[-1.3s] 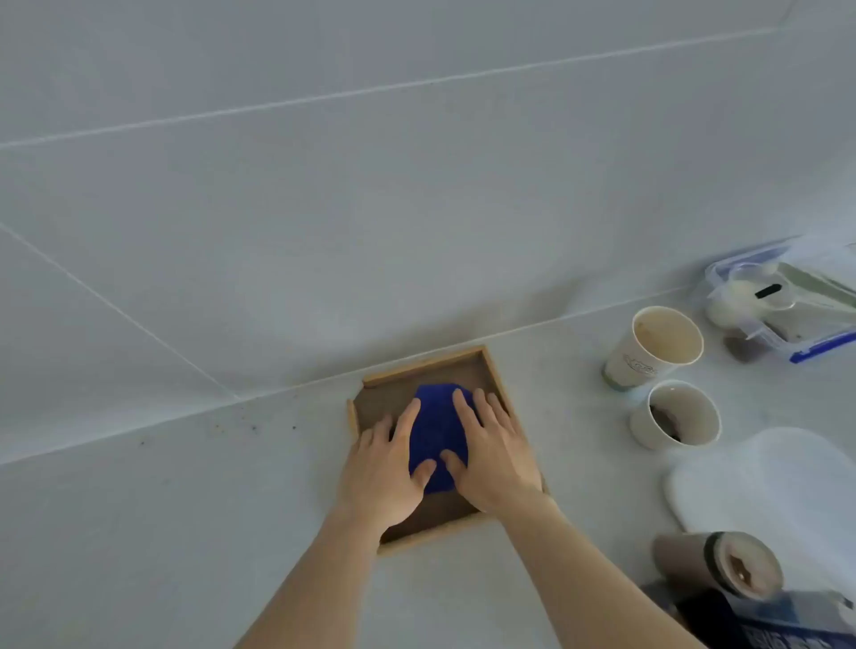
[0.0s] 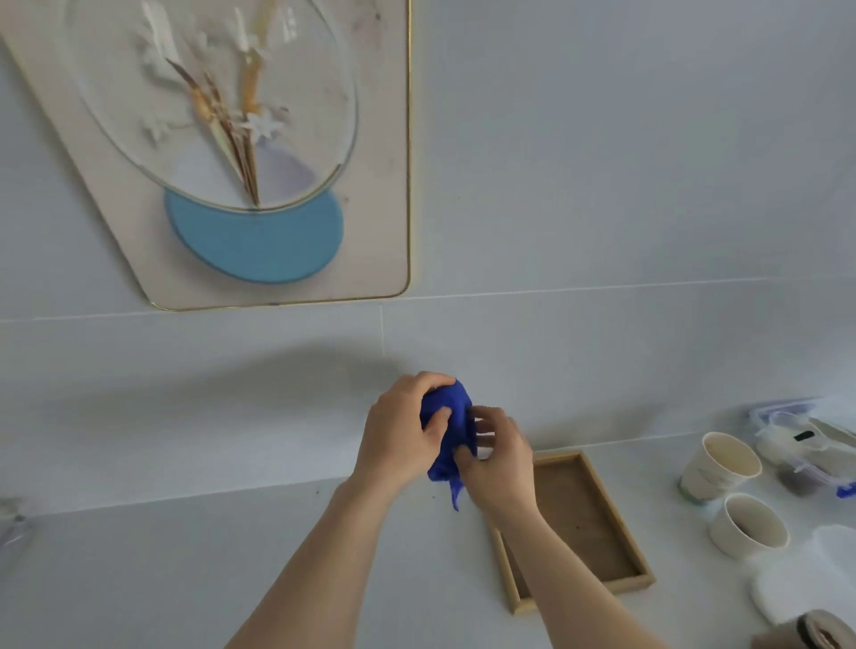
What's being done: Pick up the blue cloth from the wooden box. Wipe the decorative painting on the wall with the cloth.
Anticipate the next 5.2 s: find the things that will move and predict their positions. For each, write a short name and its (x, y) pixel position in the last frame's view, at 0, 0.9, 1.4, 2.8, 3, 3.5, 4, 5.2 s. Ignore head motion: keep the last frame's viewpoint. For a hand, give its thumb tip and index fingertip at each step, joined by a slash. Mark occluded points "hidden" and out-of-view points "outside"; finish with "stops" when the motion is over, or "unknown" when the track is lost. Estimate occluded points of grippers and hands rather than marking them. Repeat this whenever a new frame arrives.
blue cloth: (451, 431) (351, 255) outside (280, 70) (287, 193) (355, 75) (315, 151) (340, 377)
left hand: (437, 412)/(452, 381) (333, 148)/(336, 130) (242, 74)/outside (187, 56)/outside (174, 66)/outside (212, 94)/outside (209, 86)/outside (241, 224)/(250, 182)
right hand: (466, 451)/(463, 416) (397, 180)/(335, 193) outside (223, 93)/(257, 10) (224, 219)/(226, 142) (318, 83)/outside (273, 169)/(306, 89) (355, 339)/(340, 328)

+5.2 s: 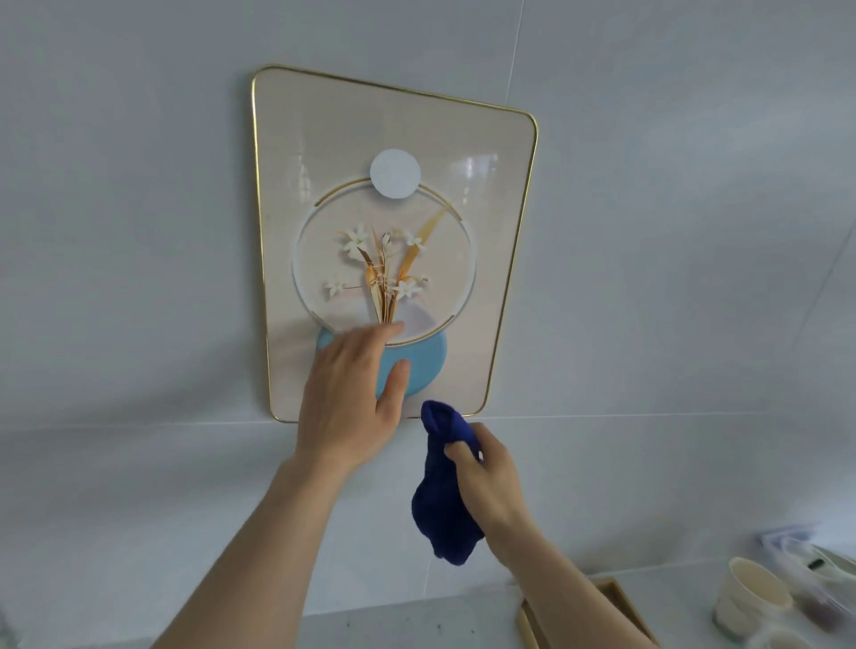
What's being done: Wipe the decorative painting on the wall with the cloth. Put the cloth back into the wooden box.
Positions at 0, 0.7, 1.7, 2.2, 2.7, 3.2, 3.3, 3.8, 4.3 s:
blue cloth: (445, 488) (439, 501) (537, 557) (632, 580) (632, 629) outside outside outside outside
left hand: (401, 360)/(399, 327) (411, 461)/(413, 447) (487, 524)/(477, 481) (588, 567)/(580, 528) (592, 617)/(585, 581) (573, 637)/(571, 601) (569, 632)/(563, 600) outside/(584, 608) outside/(575, 600)
right hand: (456, 453)/(443, 443) (465, 432)/(439, 448) (575, 521)/(563, 501) (667, 566)/(649, 543) (666, 618)/(649, 602) (645, 637)/(630, 614) (648, 637)/(632, 613) outside/(604, 618) outside/(606, 612)

